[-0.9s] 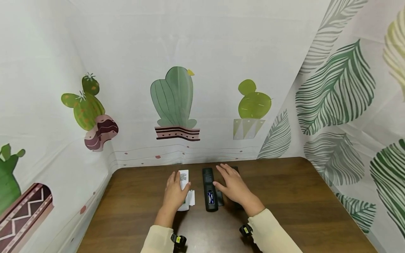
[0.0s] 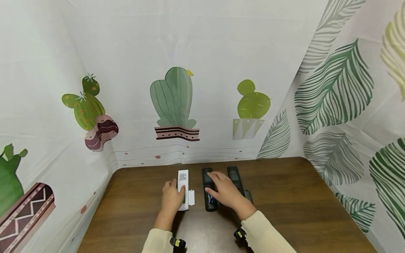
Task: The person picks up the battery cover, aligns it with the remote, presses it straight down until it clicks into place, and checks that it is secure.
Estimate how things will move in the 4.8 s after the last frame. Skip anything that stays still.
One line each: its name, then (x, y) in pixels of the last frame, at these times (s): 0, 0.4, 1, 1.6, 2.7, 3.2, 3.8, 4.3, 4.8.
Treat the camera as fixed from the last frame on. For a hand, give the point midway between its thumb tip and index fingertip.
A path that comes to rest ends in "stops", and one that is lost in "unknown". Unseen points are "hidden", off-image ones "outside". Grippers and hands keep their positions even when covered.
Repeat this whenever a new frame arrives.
left hand: (180, 183) (180, 185) (180, 187) (181, 189) stops
right hand: (208, 182) (204, 185) (197, 190) (193, 193) (194, 194) (192, 194) (189, 196) stops

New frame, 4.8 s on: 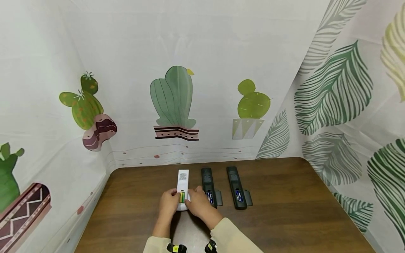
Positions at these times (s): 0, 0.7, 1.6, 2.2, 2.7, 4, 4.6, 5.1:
white remote control: (183, 189) (183, 189) (183, 189) (185, 188) (186, 187) (194, 184) stops
white battery cover: hidden hidden hidden hidden (193, 194) (202, 191) (206, 189) (208, 186)
left hand: (179, 192) (180, 194) (181, 193) (183, 194) (185, 193) (193, 192) (195, 194) (196, 194)
right hand: (187, 196) (188, 197) (189, 196) (191, 195) (192, 193) (201, 189) (205, 187) (209, 184)

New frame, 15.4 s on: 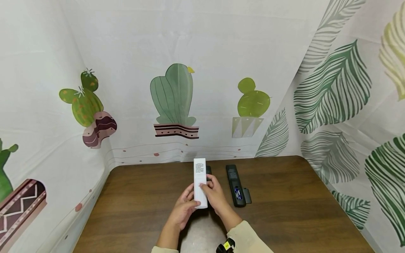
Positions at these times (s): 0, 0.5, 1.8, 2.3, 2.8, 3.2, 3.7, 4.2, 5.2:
white remote control: (200, 183) (199, 183) (192, 181) (190, 182) (189, 183) (186, 184) (184, 186) stops
white battery cover: (200, 193) (199, 193) (193, 190) (191, 191) (189, 192) (186, 193) (184, 194) stops
left hand: (199, 193) (198, 193) (191, 191) (189, 191) (187, 193) (185, 193) (183, 194) stops
right hand: (203, 181) (202, 180) (199, 187) (197, 190) (195, 191) (193, 193) (190, 196) (189, 197) (188, 199)

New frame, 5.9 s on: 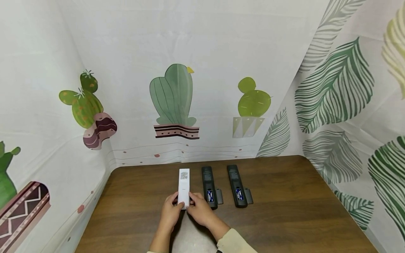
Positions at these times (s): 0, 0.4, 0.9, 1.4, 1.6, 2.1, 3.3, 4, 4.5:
left hand: (182, 199) (182, 199) (182, 198) (181, 198) (179, 197) (177, 195) (185, 192) (192, 194) (194, 195)
right hand: (189, 201) (189, 201) (189, 202) (189, 202) (190, 201) (190, 198) (202, 191) (211, 190) (215, 189)

